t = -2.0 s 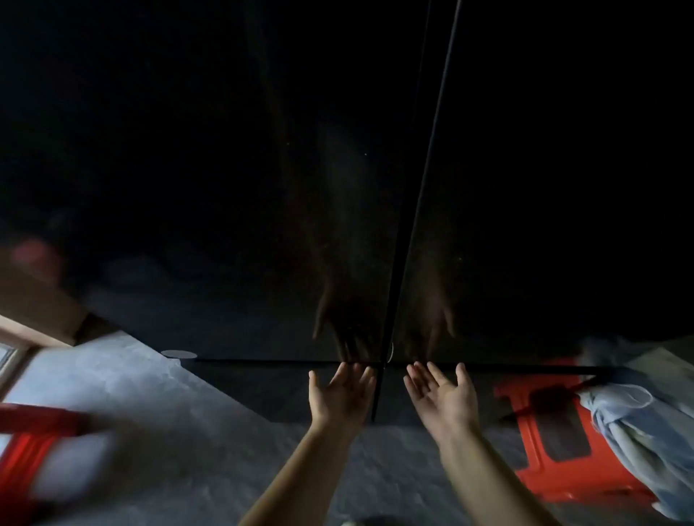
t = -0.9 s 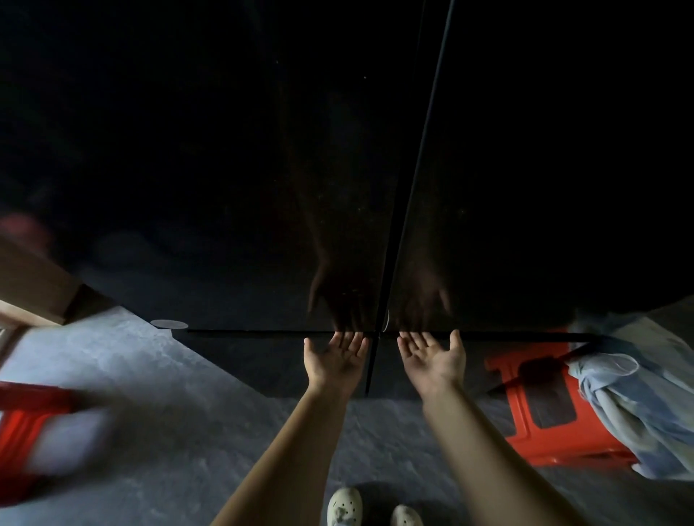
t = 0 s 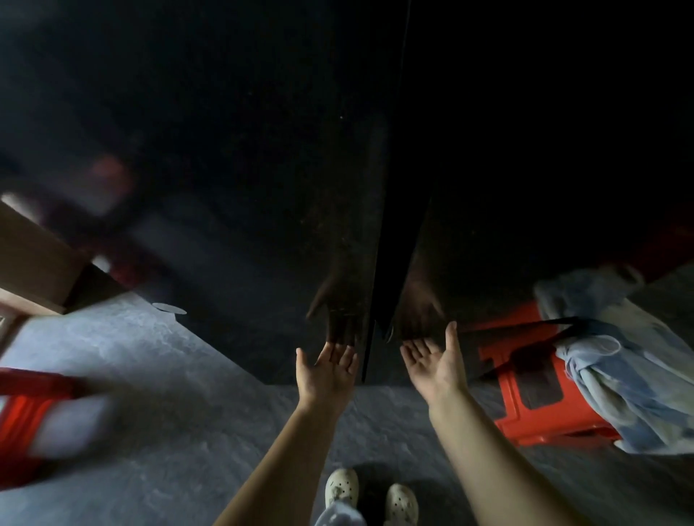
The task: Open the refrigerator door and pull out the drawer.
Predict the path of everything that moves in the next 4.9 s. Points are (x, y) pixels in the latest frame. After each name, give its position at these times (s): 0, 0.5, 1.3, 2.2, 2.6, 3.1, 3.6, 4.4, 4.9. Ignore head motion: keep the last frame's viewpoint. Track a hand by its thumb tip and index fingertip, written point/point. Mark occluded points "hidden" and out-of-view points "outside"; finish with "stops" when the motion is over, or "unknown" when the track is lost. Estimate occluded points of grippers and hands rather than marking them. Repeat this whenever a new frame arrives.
black refrigerator door: (211, 163) (197, 166) (186, 169) (121, 255) (28, 385) outside outside outside outside
black refrigerator door: (548, 163) (574, 172) (624, 190) (598, 286) (521, 351) stops
left hand: (305, 345)/(343, 337) (299, 351)/(333, 346) (293, 348)/(329, 334) (217, 490)/(266, 469) outside outside outside outside outside
right hand: (447, 321)/(413, 327) (452, 340)/(421, 344) (483, 379)/(454, 383) (473, 412)/(458, 410) (310, 477)/(315, 427) (232, 525)/(189, 494) (184, 517)/(143, 477) (111, 503)/(52, 470) (4, 514)/outside

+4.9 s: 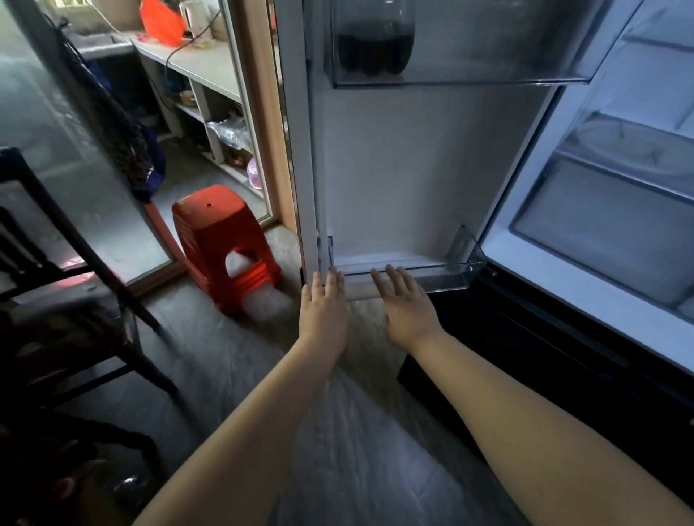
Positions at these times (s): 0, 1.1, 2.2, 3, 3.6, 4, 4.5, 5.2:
black refrigerator door: (423, 136) (446, 231) stops
left hand: (333, 306)/(336, 265) (583, 337)/(587, 284) outside outside outside outside outside outside
right hand: (387, 305)/(376, 263) (626, 344)/(665, 298) outside outside outside outside outside outside

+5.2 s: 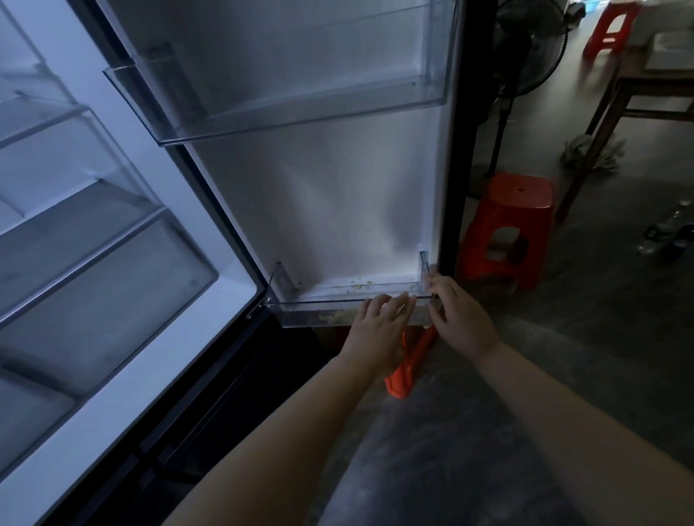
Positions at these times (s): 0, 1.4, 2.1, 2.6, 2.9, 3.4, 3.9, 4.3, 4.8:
black refrigerator door: (314, 157) (306, 280) stops
clear plastic refrigerator drawer: (27, 412) (27, 412) (27, 412) (27, 412) (27, 412) outside outside outside outside
clear plastic refrigerator drawer: (108, 304) (108, 304) (108, 304) (108, 304) (108, 304) (107, 300) (113, 301) (124, 308) (141, 313)
left hand: (401, 339)/(412, 291) (202, 357)/(170, 305) outside outside outside outside outside outside outside
right hand: (429, 304)/(426, 289) (230, 322)/(204, 293) (32, 366)/outside (9, 365)/outside (36, 341)/(38, 330) (50, 318)/(43, 321) (57, 324)/(49, 326) (72, 343)/(63, 344) (91, 355)/(80, 357)

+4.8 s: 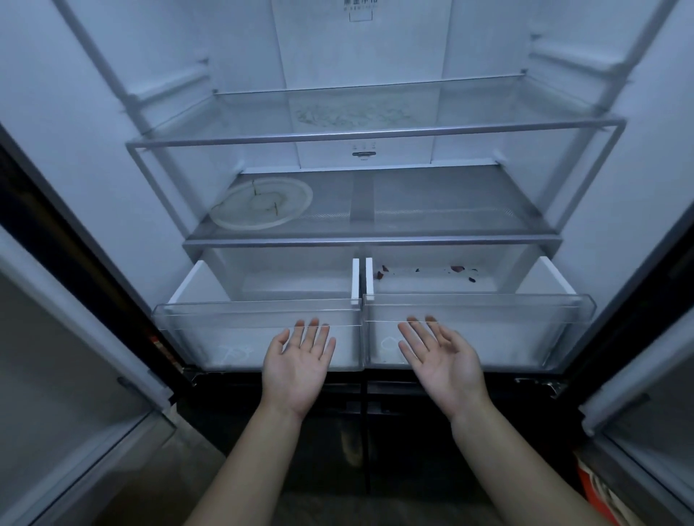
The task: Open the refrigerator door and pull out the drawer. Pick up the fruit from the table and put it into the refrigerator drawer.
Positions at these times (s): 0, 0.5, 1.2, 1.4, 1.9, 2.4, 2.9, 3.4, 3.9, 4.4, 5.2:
clear plastic refrigerator drawer: (477, 320) (480, 328) (477, 337) (477, 337) (477, 337) hidden hidden hidden hidden hidden hidden
left hand: (296, 329)/(311, 317) (291, 351)/(304, 336) (282, 365)/(303, 347) (266, 376)/(282, 352) (186, 475)/(180, 425) outside unknown
right hand: (432, 327)/(420, 317) (439, 342)/(424, 331) (435, 368)/(415, 351) (413, 364)/(393, 344) (223, 455)/(233, 388) outside unknown

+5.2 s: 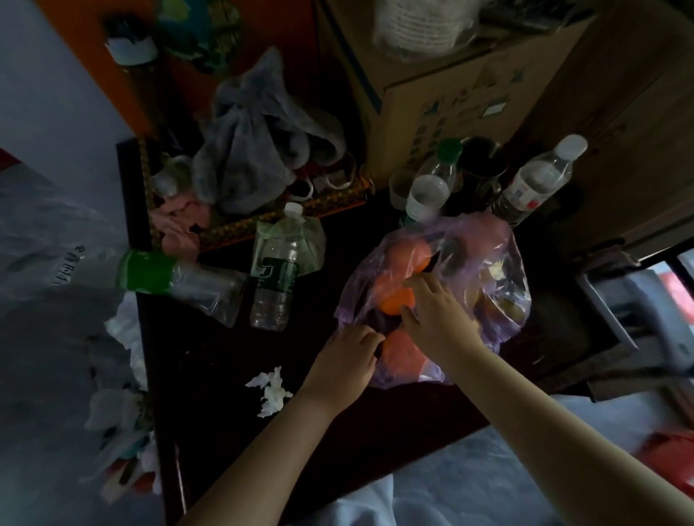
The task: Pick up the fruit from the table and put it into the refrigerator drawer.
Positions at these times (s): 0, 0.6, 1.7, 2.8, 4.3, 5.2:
yellow lemon: (360, 364) (361, 358) (396, 365) outside hidden hidden
orange: (396, 297) (387, 290) (477, 345) outside hidden hidden
left hand: (374, 360)/(380, 341) (376, 363)/(371, 333) (412, 387)/(405, 342) outside unknown
right hand: (403, 306)/(405, 283) (386, 306)/(385, 266) (455, 374)/(494, 320) unknown

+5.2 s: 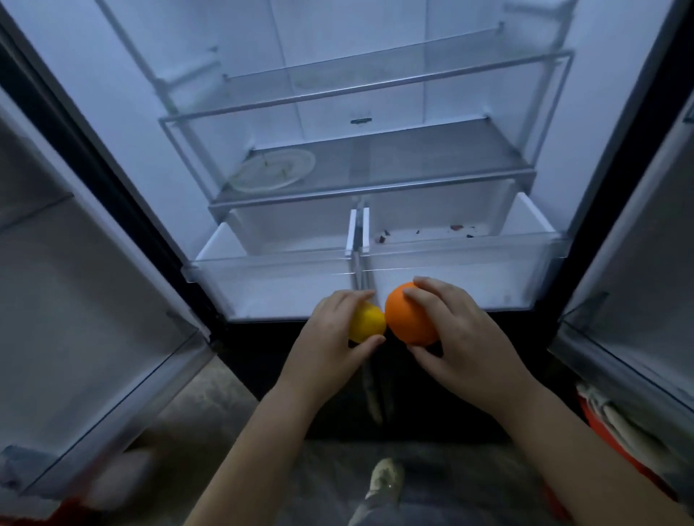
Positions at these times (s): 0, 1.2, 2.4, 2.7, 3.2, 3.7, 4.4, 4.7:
yellow lemon: (365, 322) (328, 228) (340, 262) (343, 254) (343, 254) hidden hidden hidden
orange: (413, 314) (395, 232) (404, 264) (422, 265) (422, 265) (422, 265) hidden hidden
left hand: (382, 338)/(374, 294) (336, 237)/(338, 222) (343, 266)/(352, 253) (348, 228)/(353, 216) (348, 226)/(335, 213) (321, 306)/(296, 284) outside outside
right hand: (413, 348)/(407, 292) (385, 231)/(375, 198) (393, 257)/(384, 231) (382, 226)/(374, 211) (379, 220)/(374, 194) (351, 303)/(340, 264) outside outside

